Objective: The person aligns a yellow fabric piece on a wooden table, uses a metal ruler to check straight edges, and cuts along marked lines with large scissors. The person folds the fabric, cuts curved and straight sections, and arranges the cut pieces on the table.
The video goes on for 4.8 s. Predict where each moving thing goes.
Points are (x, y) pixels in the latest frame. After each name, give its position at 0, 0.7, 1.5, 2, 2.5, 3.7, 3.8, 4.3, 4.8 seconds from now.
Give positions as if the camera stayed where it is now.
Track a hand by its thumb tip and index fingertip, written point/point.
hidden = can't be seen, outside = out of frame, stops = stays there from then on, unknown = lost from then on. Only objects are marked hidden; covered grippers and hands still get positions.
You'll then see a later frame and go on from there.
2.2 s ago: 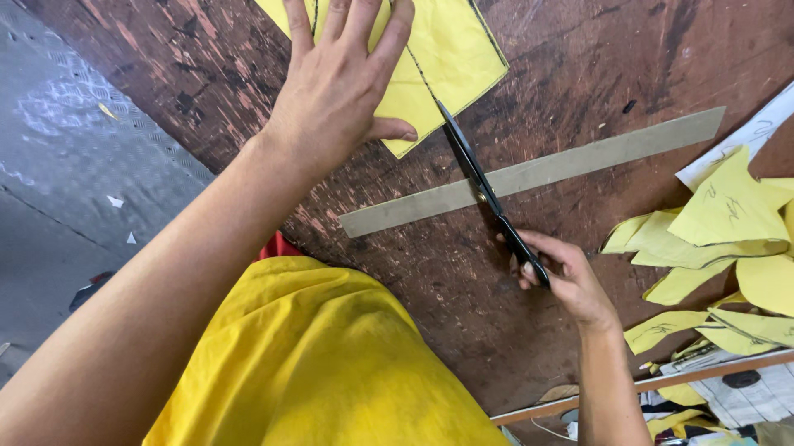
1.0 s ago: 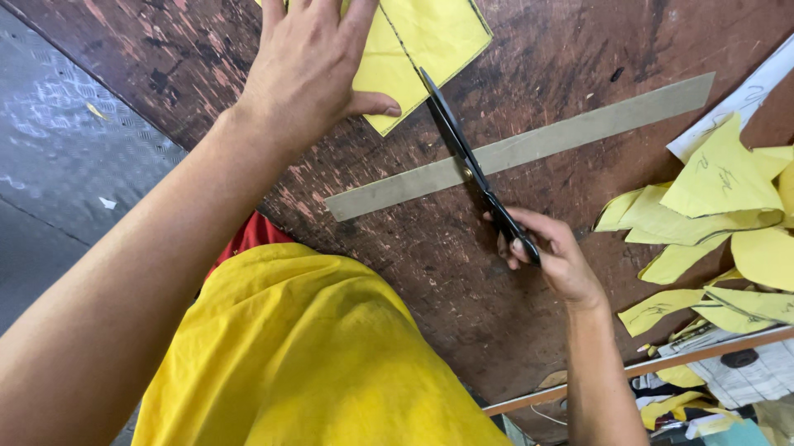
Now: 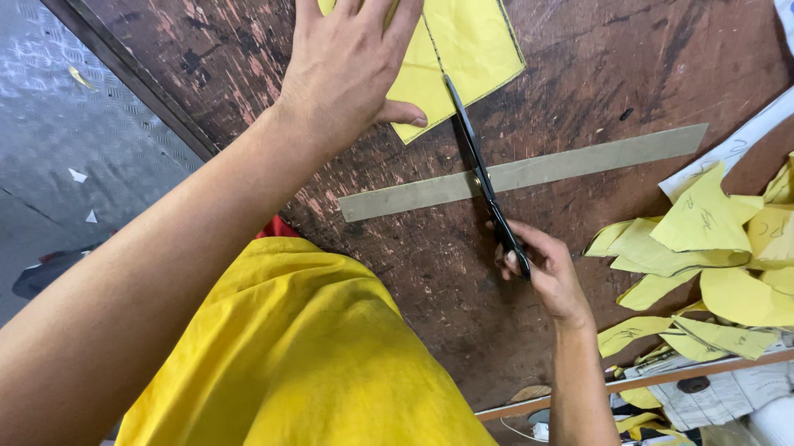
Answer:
large black scissors: (484, 181) (478, 173) (480, 161) (475, 155) (479, 157) (463, 171) (459, 168) (454, 180) (420, 209)
long yellow pattern piece: (412, 62) (412, 62) (412, 62) (412, 62) (412, 62) outside outside outside outside
left hand: (416, 120)/outside (416, 125)/outside (422, 128)/outside (421, 119)/outside (376, 44)/outside (403, 68)/outside (404, 67)/outside (385, 21)/outside (386, 41)/outside
right hand: (505, 256)/(496, 224) (498, 248)/(490, 216) (500, 237)/(493, 204) (497, 231)/(493, 198) (496, 230)/(489, 198) (469, 222)/(463, 192) (465, 223)/(459, 193) (449, 225)/(447, 196) (411, 229)/(413, 203)

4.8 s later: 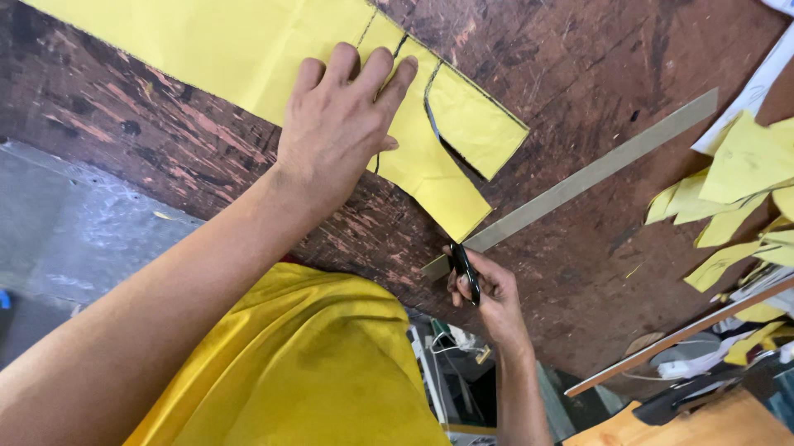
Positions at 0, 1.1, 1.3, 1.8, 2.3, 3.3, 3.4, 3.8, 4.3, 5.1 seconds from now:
large black scissors: (459, 254) (415, 236) (411, 231) (398, 227) (383, 213) (543, 276) (543, 293) (592, 269) (598, 263) (598, 263)
long yellow pattern piece: (248, 43) (239, 22) (245, 16) (262, 20) (267, 16) (277, 25) (282, 34) (309, 46) stops
small rounded yellow pattern piece: hidden hidden hidden hidden hidden (504, 146) (504, 146) (511, 169) (568, 255) (563, 145)
left hand: (386, 142)/(410, 51) (380, 118)/(427, 53) (380, 116)/(426, 57) (387, 125)/(430, 62) (390, 121)/(432, 56) (413, 123)/(458, 74) (431, 126)/(482, 89) (503, 149)/(528, 130) (561, 274)/(561, 222) (531, 137)/(571, 45)
right hand: (456, 276)/(451, 249) (407, 275)/(409, 248) (403, 272)/(404, 245) (385, 267)/(385, 239) (368, 252)/(370, 226) (498, 319)/(492, 293) (505, 316)/(507, 300) (543, 302)/(572, 298) (580, 289)/(591, 254) (592, 149)/(647, 115)

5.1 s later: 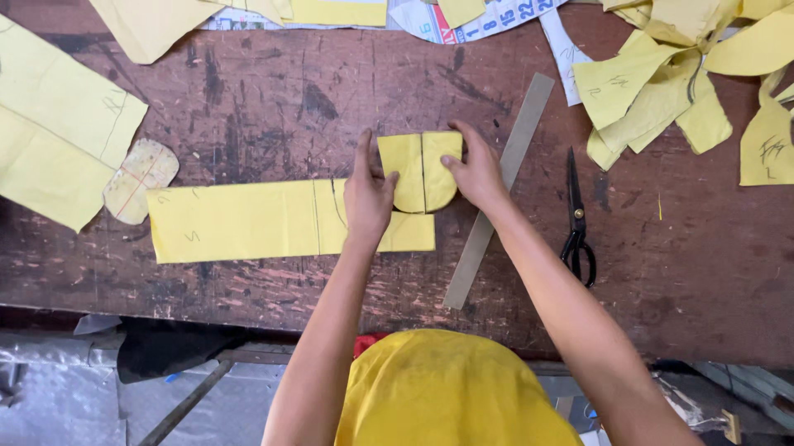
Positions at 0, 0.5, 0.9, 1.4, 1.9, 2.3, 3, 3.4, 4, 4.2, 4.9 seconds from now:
small rounded yellow pattern piece: (421, 171) (409, 162) (409, 164) (408, 165) (409, 165) (408, 169) (412, 167) (409, 161) stops
small black marking crayon: (496, 123) (478, 122) (469, 141) (422, 164) (431, 159) (433, 163) (433, 188) (433, 182) (441, 171) (446, 175) (444, 137)
left hand: (395, 180)/(366, 133) (415, 192)/(405, 149) (414, 201)/(409, 138) (410, 202)/(408, 138) (410, 203)/(408, 138) (411, 202)/(408, 136) (411, 201)/(408, 130) stops
right hand: (443, 160)/(455, 122) (475, 129)/(478, 110) (458, 140)/(456, 135) (416, 164)/(414, 157) (426, 164)/(423, 158) (430, 161)/(428, 154) (423, 180)/(419, 174) (429, 185)/(426, 178) (435, 176)/(433, 169) (437, 180)/(435, 173) (436, 137)/(436, 132)

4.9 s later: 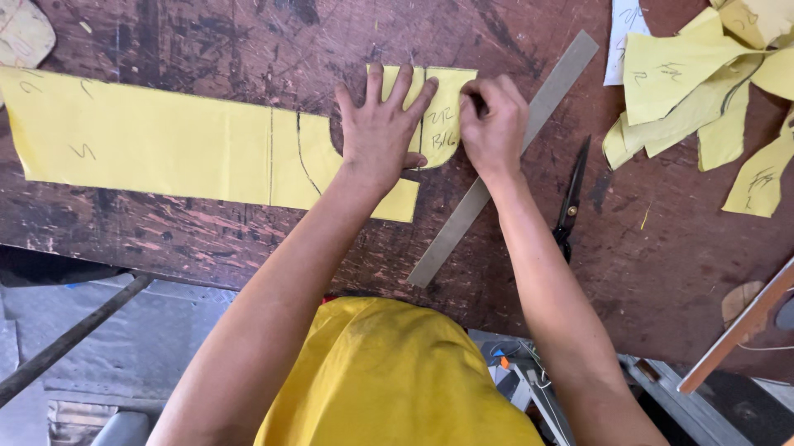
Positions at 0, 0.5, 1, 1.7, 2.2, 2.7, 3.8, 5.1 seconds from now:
large black scissors: (569, 213) (569, 213) (569, 213) (569, 213) (569, 213) (569, 213) (589, 194) (577, 270)
small black marking crayon: (469, 95) (447, 113) (394, 99) (561, 201) (534, 185) (550, 185) hidden hidden
left hand: (416, 166)/(431, 77) (418, 145)/(416, 71) (382, 134)/(379, 83) (383, 210)/(403, 188) (347, 232)/(360, 200) (293, 255)/(297, 229) (303, 187)/(299, 124) (311, 195)/(310, 128)
right hand: (466, 97)/(468, 90) (445, 110)/(446, 100) (395, 98)/(393, 91) (557, 192)/(557, 180) (522, 182)/(533, 163) (541, 180)/(554, 163) (564, 245)/(589, 235) (552, 293)/(552, 284)

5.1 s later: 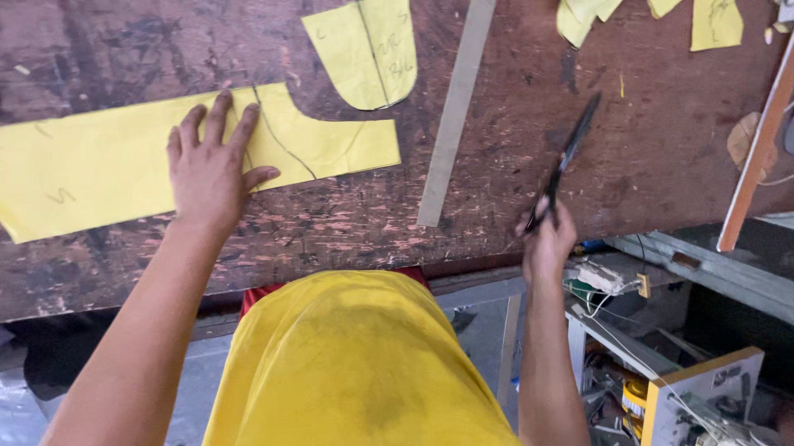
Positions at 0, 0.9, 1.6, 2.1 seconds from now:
large black scissors: (562, 165) (594, 112) (594, 112) (586, 102)
right hand: (547, 199)/(545, 192) (530, 180)/(537, 179) outside (560, 145)/(596, 127)

